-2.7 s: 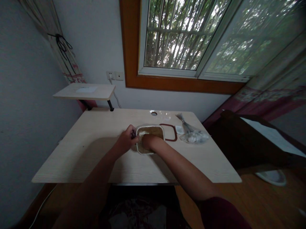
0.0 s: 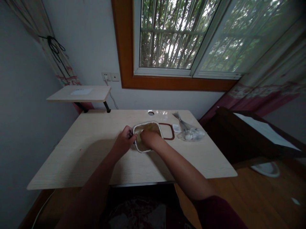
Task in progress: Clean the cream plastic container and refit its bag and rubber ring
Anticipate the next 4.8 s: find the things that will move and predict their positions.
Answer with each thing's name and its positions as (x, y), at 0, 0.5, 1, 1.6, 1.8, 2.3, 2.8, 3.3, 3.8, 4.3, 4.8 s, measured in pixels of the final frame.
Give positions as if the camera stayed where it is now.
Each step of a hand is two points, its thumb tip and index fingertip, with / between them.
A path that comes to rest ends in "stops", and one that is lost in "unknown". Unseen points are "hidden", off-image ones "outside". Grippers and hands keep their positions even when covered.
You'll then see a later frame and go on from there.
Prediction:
cream plastic container: (147, 137) (147, 138) (148, 141) (146, 139) (147, 141) (147, 140) (147, 141) (148, 141) (147, 138) (135, 133) (130, 129)
clear plastic liner bag: (146, 137) (146, 139) (147, 141) (146, 138) (147, 139) (146, 142) (147, 140) (148, 138) (146, 138) (135, 133) (130, 128)
left hand: (136, 135)/(132, 135) (135, 135)/(132, 135) (135, 137)/(132, 136) (134, 136)/(131, 136) (135, 136)/(132, 136) (134, 139)/(132, 137) (135, 137)/(132, 136) (136, 138)/(133, 136) (135, 137)/(131, 136) (125, 131)/(121, 130) (119, 125)/(116, 126)
right hand: (144, 142)/(143, 138) (143, 136)/(141, 133) (141, 136)/(140, 137) (142, 146)/(142, 145) (142, 149)/(143, 148) (141, 136)/(138, 137) (146, 148)/(145, 147) (139, 146)/(138, 145) unknown

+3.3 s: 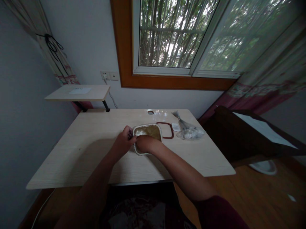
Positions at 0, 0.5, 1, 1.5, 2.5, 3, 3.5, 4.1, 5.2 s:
cream plastic container: (147, 140) (146, 137) (134, 132) (129, 128) (133, 127) stops
reddish-brown rubber ring: (164, 130) (164, 130) (164, 130) (164, 130) (163, 126) (162, 125) (161, 124) (152, 115) (130, 117)
clear plastic liner bag: (147, 137) (145, 137) (134, 132) (129, 127) (132, 125) stops
left hand: (135, 137)/(132, 136) (134, 136)/(130, 135) (124, 130)/(120, 129) (118, 124)/(115, 125) (114, 122)/(116, 119) (128, 138)/(117, 119) (124, 141)/(116, 124) (111, 126)/(112, 119) (121, 132)/(125, 128)

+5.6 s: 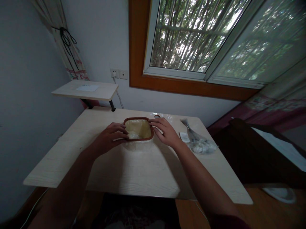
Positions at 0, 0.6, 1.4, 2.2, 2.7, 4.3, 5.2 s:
left hand: (125, 142)/(129, 138) (126, 141)/(129, 139) (125, 133)/(130, 129) (127, 127)/(132, 119) (127, 127)/(132, 119) (125, 149)/(123, 125) (132, 145)/(128, 125)
right hand: (154, 129)/(148, 124) (148, 142)/(146, 122) (147, 143)/(145, 121) (143, 143)/(143, 120) (143, 143)/(144, 119) (151, 150)/(152, 128) (146, 149)/(152, 123)

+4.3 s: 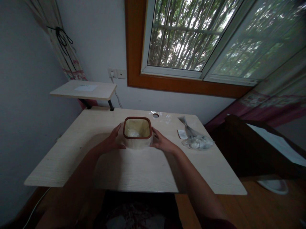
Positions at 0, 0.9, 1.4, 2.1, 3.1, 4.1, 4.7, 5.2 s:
left hand: (125, 147)/(122, 124) (132, 142)/(127, 124) (133, 146)/(127, 127) (134, 145)/(127, 128) (135, 146)/(127, 128) (125, 141)/(127, 130) (130, 120)/(133, 118) (131, 120)/(135, 119)

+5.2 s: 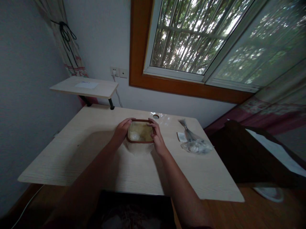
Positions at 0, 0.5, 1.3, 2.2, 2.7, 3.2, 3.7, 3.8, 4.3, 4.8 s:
left hand: (131, 121)/(136, 120) (134, 121)/(137, 119) (136, 123)/(137, 121) (136, 124)/(132, 122) (135, 126)/(130, 127) (132, 124)/(128, 128) (132, 131)/(130, 133) (133, 130)/(130, 132) (130, 127)/(126, 131) (140, 132)/(140, 130)
right hand: (151, 133)/(148, 126) (151, 134)/(148, 126) (147, 124)/(146, 122) (155, 121)/(153, 120) (155, 123)/(158, 123) (153, 127)/(155, 129) (155, 128)/(156, 131) (155, 128)/(156, 131) (152, 129)/(155, 134) (152, 129)/(156, 132)

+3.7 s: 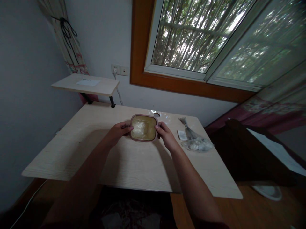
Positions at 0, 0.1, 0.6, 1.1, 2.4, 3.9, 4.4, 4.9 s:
cream plastic container: (144, 128) (144, 128) (141, 131) (141, 132) (141, 132) (141, 130) (139, 131) (138, 134)
reddish-brown rubber ring: (144, 128) (144, 127) (142, 128) (143, 127) (141, 128) (141, 126) (140, 127) (138, 131)
clear plastic liner bag: (144, 128) (144, 128) (141, 130) (142, 130) (141, 130) (141, 128) (140, 129) (138, 133)
left hand: (133, 128)/(131, 130) (134, 127)/(131, 130) (131, 124)/(127, 128) (141, 129)/(141, 127) (133, 145)/(128, 114) (132, 140)/(132, 127) (118, 133)/(118, 129) (132, 149)/(127, 126)
right hand: (156, 126)/(157, 129) (156, 125)/(157, 128) (153, 126)/(156, 131) (153, 126)/(157, 130) (147, 146)/(158, 119) (142, 149)/(151, 127) (156, 137)/(156, 126) (148, 146)/(151, 125)

